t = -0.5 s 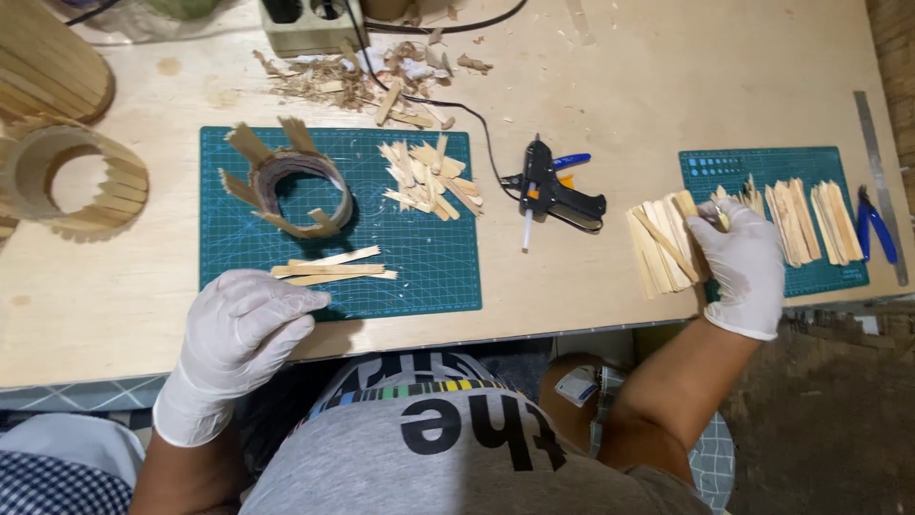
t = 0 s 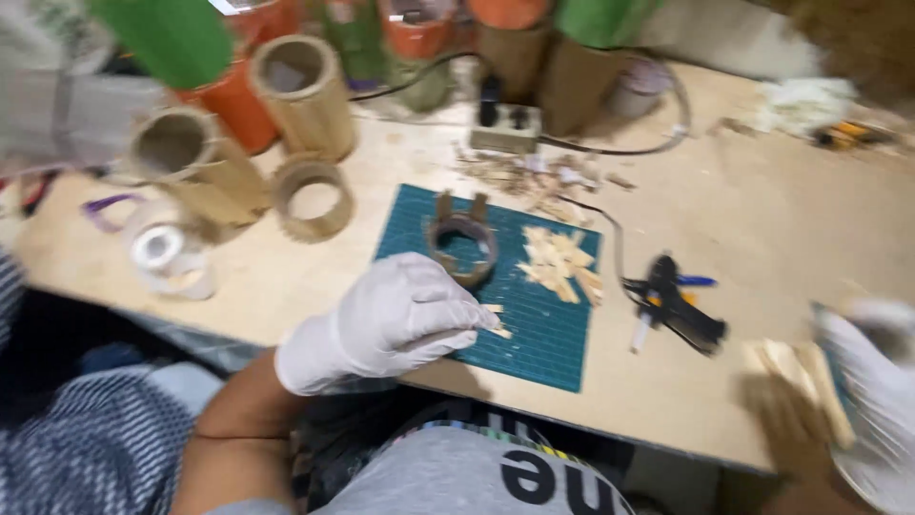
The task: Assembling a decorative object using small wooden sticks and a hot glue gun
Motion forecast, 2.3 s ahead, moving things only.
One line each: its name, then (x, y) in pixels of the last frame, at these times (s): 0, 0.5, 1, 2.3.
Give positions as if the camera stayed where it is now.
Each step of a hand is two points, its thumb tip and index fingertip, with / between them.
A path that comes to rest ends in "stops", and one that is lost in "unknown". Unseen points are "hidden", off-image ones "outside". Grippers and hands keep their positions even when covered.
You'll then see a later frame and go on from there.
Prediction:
flat wooden craft stick: hidden (608, 187) (592, 122) (578, 224)
small metal cutter: (805, 305) (710, 172) (642, 170) (606, 251)
left hand: (478, 336)/(488, 322) (556, 165)/(596, 133) (571, 151)/(623, 96) (568, 229)/(597, 180)
right hand: (727, 287)/(739, 284) (611, 171)/(629, 169) (597, 169)/(589, 138) (621, 252)/(591, 206)

